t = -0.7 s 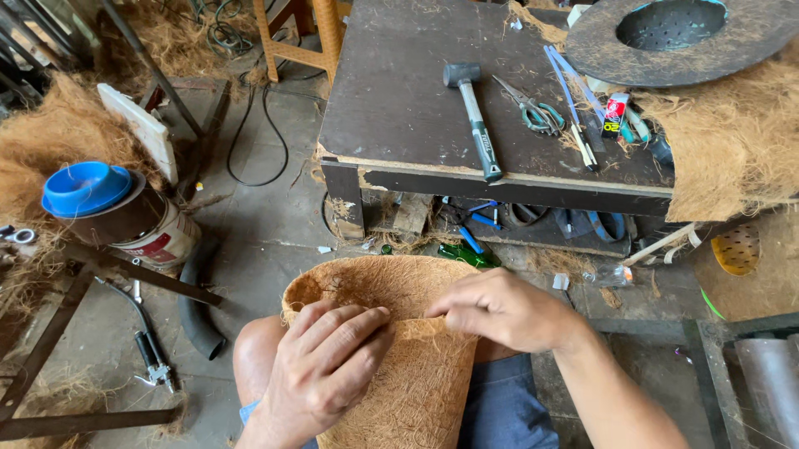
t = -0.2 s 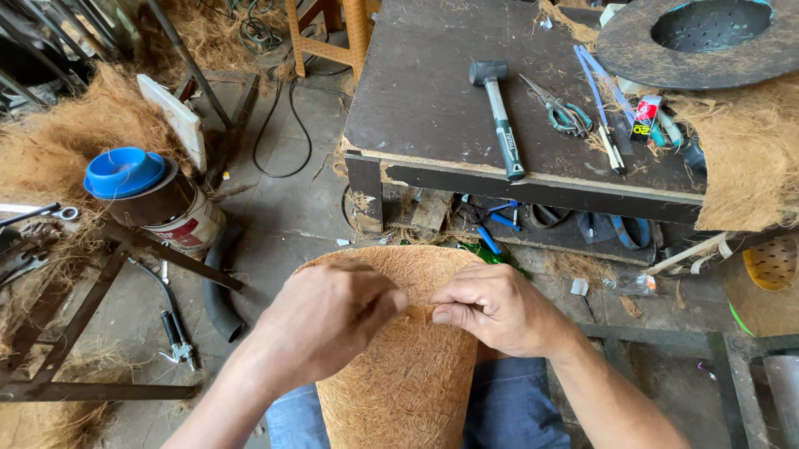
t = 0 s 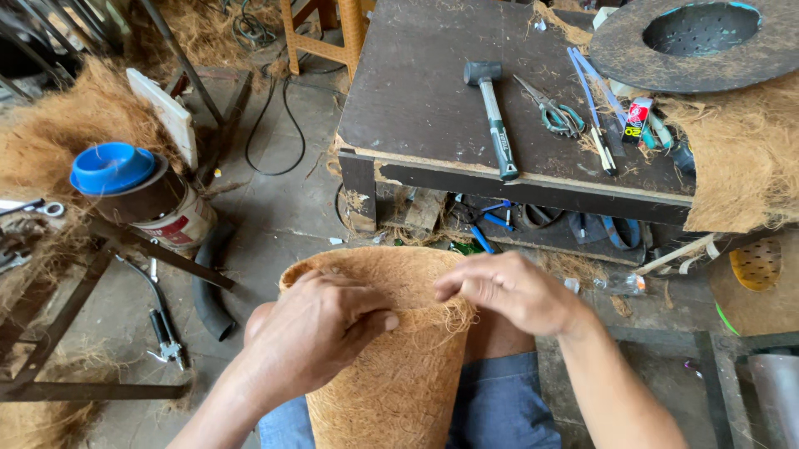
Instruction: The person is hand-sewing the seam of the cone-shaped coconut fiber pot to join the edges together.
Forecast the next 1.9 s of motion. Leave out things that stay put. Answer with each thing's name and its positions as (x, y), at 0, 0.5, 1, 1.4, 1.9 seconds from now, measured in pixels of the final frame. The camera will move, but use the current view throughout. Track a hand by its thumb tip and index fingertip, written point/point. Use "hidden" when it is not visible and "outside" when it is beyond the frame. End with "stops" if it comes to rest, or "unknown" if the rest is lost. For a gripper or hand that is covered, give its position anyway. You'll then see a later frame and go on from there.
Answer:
left hand: (396, 315)/(364, 329) (395, 327)/(387, 327) (399, 318)/(376, 328) (353, 336)/(359, 294) (354, 334)/(374, 327)
right hand: (461, 293)/(435, 291) (466, 308)/(445, 298) (431, 317)/(408, 296) (427, 336)/(427, 323) (433, 313)/(418, 313)

